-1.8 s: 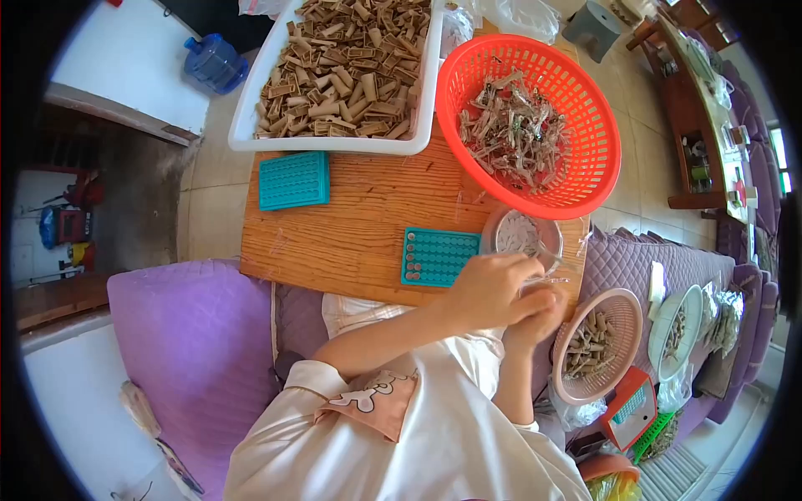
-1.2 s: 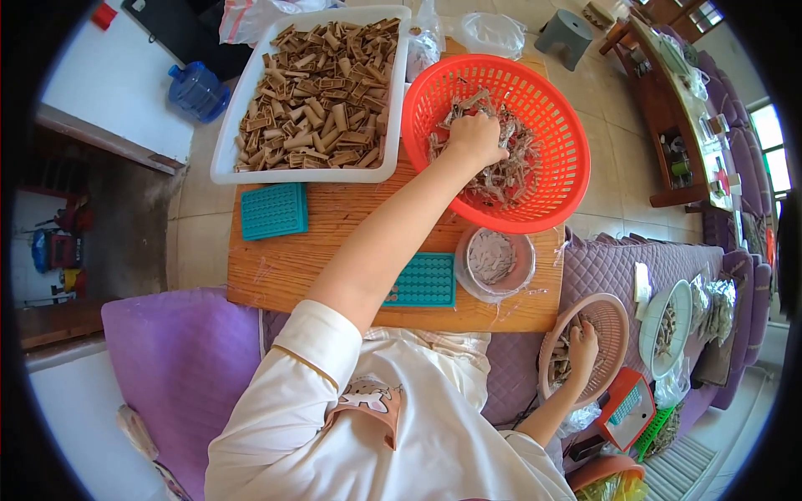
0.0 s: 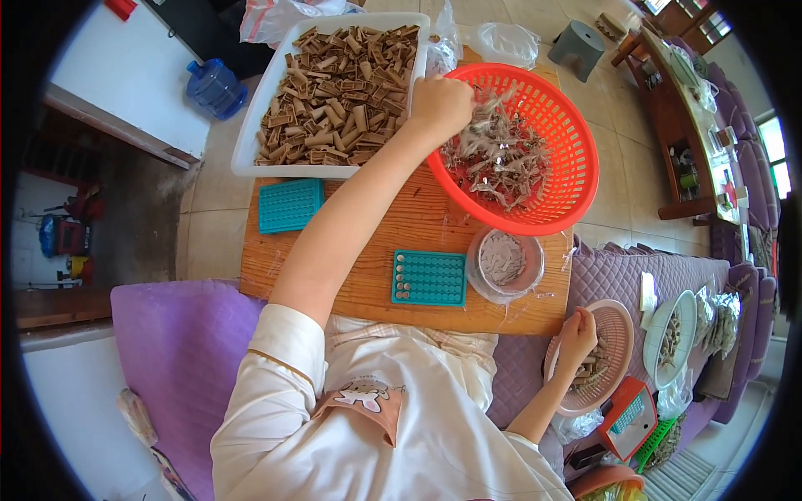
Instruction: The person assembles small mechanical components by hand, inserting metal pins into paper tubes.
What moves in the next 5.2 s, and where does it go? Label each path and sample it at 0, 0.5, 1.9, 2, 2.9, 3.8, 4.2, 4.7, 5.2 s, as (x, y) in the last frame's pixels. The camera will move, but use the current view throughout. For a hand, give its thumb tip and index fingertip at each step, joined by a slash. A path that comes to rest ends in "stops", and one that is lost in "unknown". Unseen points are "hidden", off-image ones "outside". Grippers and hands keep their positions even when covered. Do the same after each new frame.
LED wire string with circuit board: hidden (494, 119) (512, 109) (522, 86) (466, 275) (448, 303) (437, 305) (445, 292) (467, 285)
left hand: (487, 105)/(480, 105) (498, 96)/(495, 105) (513, 101)/(508, 99) (507, 98)/(497, 102) (460, 281)/(462, 272) (437, 318)/(444, 295) (422, 320)/(420, 295) (421, 295)/(419, 270) (315, 159)/(310, 151)
right hand: (578, 315)/(578, 311) (576, 312)/(575, 307) (555, 308)/(556, 301) (554, 306)/(554, 299) (463, 283)/(469, 265) (449, 302)/(453, 288) (441, 307)/(443, 289) (444, 297)/(447, 282) (464, 290)/(468, 277)

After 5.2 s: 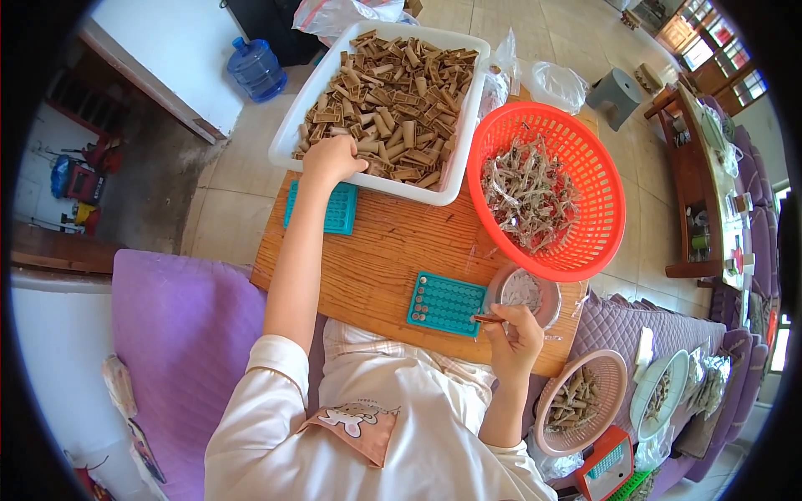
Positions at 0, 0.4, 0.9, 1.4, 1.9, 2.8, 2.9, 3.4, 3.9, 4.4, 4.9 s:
LED wire string with circuit board: (489, 318) (492, 312) (495, 299) (482, 262) (456, 299) (444, 284) (443, 284) (436, 280) (419, 292) (339, 262) (343, 283)
brown half-tube shell: hidden hidden (412, 158) (462, 303) (440, 287) (440, 281) (440, 281) (434, 277) (419, 291) (339, 260) (342, 283)
left hand: (354, 163)/(351, 155) (364, 156)/(365, 149) (396, 152)/(396, 149) (470, 322)/(474, 296) (445, 304)/(445, 265) (436, 282)/(446, 256) (434, 281)/(445, 257) (418, 265)/(439, 256) (420, 297)/(424, 273) (341, 252)/(354, 245) (343, 282)/(361, 270)
right hand: (485, 322)/(492, 311) (490, 316)/(498, 302) (497, 302)/(508, 287) (484, 270)/(492, 259) (459, 303)/(471, 297) (459, 303)/(465, 290) (457, 304)/(464, 289) (451, 301)/(461, 271) (420, 298)/(430, 274) (446, 325)/(458, 287) (418, 300)/(428, 276)

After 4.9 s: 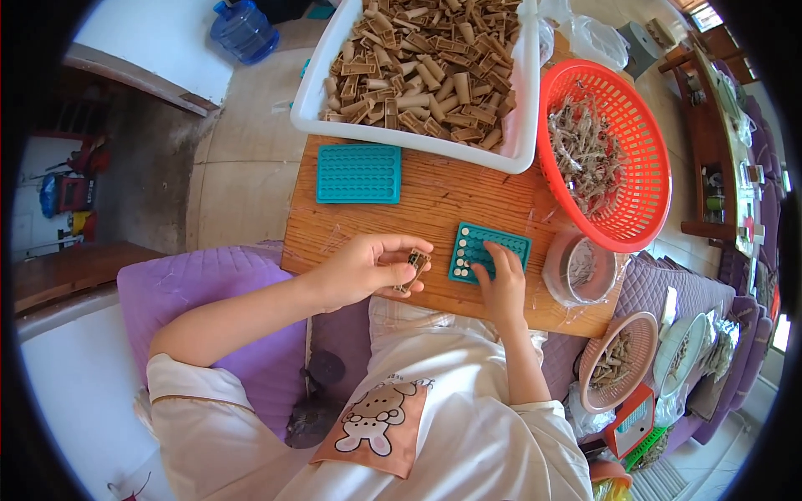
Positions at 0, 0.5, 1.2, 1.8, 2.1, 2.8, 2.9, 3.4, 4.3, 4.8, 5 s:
silver button battery: hidden hidden (426, 277) (411, 265) (409, 262) hidden hidden hidden hidden hidden hidden
silver button battery: (465, 230) (465, 230) (465, 230) (465, 230) (453, 240) (417, 269) (414, 269) hidden hidden hidden hidden
silver button battery: (462, 243) (462, 243) (462, 243) (462, 243) (462, 243) (462, 243) (462, 243) (451, 249) (425, 262) (411, 258) (411, 257)
left hand: (416, 272)/(429, 251) (425, 275)/(439, 253) (423, 294)/(439, 271) (410, 275)/(424, 264) (411, 264)/(425, 258) (412, 281)/(426, 264) (411, 280)/(425, 266) (413, 281)/(422, 269) (414, 275)/(427, 256) (405, 272)/(415, 254) (407, 280)/(419, 263)
right hand: (476, 271)/(486, 245) (471, 267)/(474, 256) (427, 283)/(436, 283) (479, 232)/(481, 221) (471, 236)/(470, 226) (418, 279)/(424, 276) (417, 283)/(423, 277) (474, 243)/(473, 233) (428, 266)/(437, 259) (412, 267)/(415, 255) (412, 271)/(414, 243)

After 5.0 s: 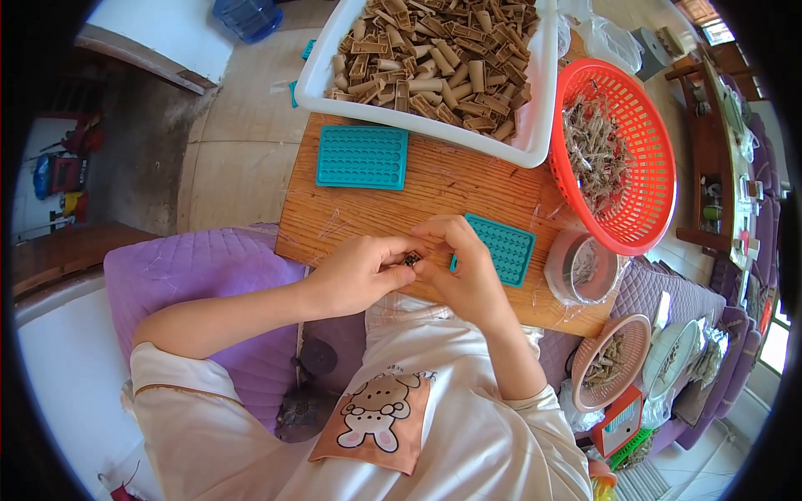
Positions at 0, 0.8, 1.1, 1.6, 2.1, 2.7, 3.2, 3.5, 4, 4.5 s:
LED wire string with circuit board: (411, 259) (407, 257) (422, 231) (414, 160) (400, 161) (422, 212) (423, 254) (422, 274) (429, 263) (422, 294)
brown half-tube shell: (411, 259) (408, 253) (423, 226) (427, 200) (434, 210) (437, 250) (432, 243) (435, 254) (433, 242) (433, 237)
brown half-tube shell: hidden (494, 96) (487, 154) (452, 212) (441, 213) (442, 252) (434, 245) (439, 256) (435, 242) (437, 237)
silver button battery: hidden (415, 239) (428, 212) hidden hidden hidden hidden hidden hidden hidden
silver button battery: hidden (414, 242) (427, 218) hidden hidden hidden hidden hidden hidden hidden
silver button battery: (411, 248) (413, 246) (426, 223) hidden hidden hidden hidden hidden hidden hidden
left hand: (414, 272)/(426, 254) (416, 243)/(429, 235) (419, 213)/(441, 200) (430, 221)/(437, 179) (433, 232)/(439, 195) (450, 281)/(443, 240) (431, 229)/(454, 236) (436, 247)/(450, 242) (431, 223)/(445, 225) (423, 214)/(447, 229)
right hand: (419, 263)/(423, 233) (509, 109)/(503, 99) (508, 177)/(499, 145) (441, 238)/(449, 208) (418, 234)/(425, 212) (379, 256)/(384, 245) (423, 260)/(408, 275) (552, 270)/(546, 258) (584, 261)/(584, 256) (593, 252)/(592, 248)

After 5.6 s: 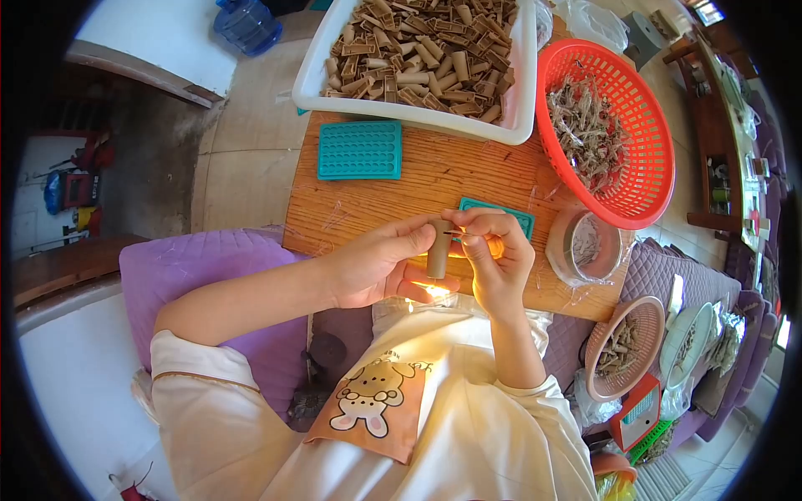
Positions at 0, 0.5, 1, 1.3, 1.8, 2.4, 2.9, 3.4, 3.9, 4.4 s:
LED wire string with circuit board: (434, 292) (428, 292) (421, 293) (419, 293) (382, 173) (360, 253) hidden hidden hidden hidden
brown half-tube shell: (439, 248) (437, 250) (429, 245) (426, 242) (420, 210) (422, 283) hidden hidden hidden hidden
brown half-tube shell: (441, 249) (440, 250) (431, 245) (429, 243) (426, 211) (425, 283) hidden hidden hidden hidden
small clear plastic tab: (452, 233) (450, 234) (439, 231) (437, 226) (436, 206) (402, 294) hidden hidden hidden hidden
brown half-tube shell: hidden hidden hidden hidden hidden hidden hidden hidden (378, 60) (427, 53)
left hand: (428, 222)/(455, 224) (428, 223)/(454, 227) (423, 221)/(441, 228) (420, 218)/(438, 229) (427, 233)/(427, 202) (438, 338)/(459, 266) (424, 283)/(435, 234) (420, 265)/(426, 241) (414, 218)/(415, 215) (395, 169)/(402, 166)
right hand: (465, 232)/(466, 230) (455, 235)/(460, 232) (444, 231)/(448, 228) (443, 226)/(447, 222) (464, 228)/(452, 227) (417, 303)/(400, 285) (621, 258)/(608, 240) (662, 306)/(672, 305) (392, 81)/(379, 53) (435, 71)/(433, 55)

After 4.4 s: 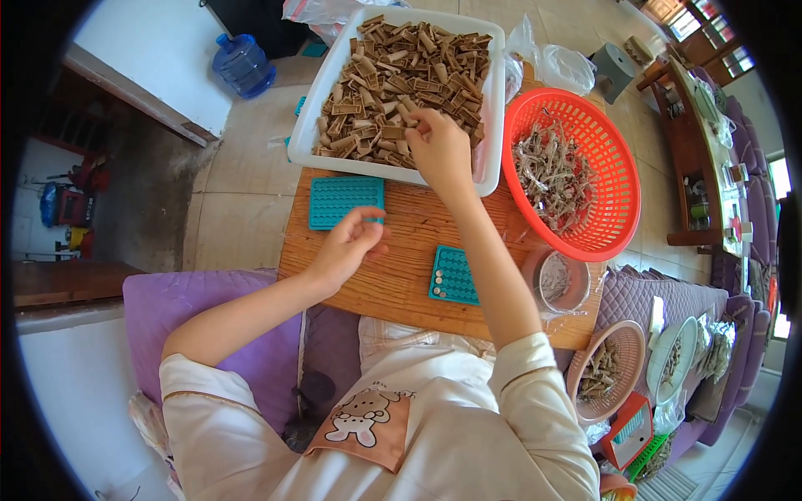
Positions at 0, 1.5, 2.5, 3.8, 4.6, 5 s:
brown half-tube shell: (406, 115) hidden (375, 282) (363, 268) stops
LED wire string with circuit board: hidden (620, 174) (408, 277) (403, 281) (407, 288) (391, 297)
right hand: (413, 132)/(412, 117) (633, 167)/(633, 161) (416, 289)/(415, 270) (404, 298)/(409, 281) (408, 303)/(422, 287) (390, 312)/(408, 284)

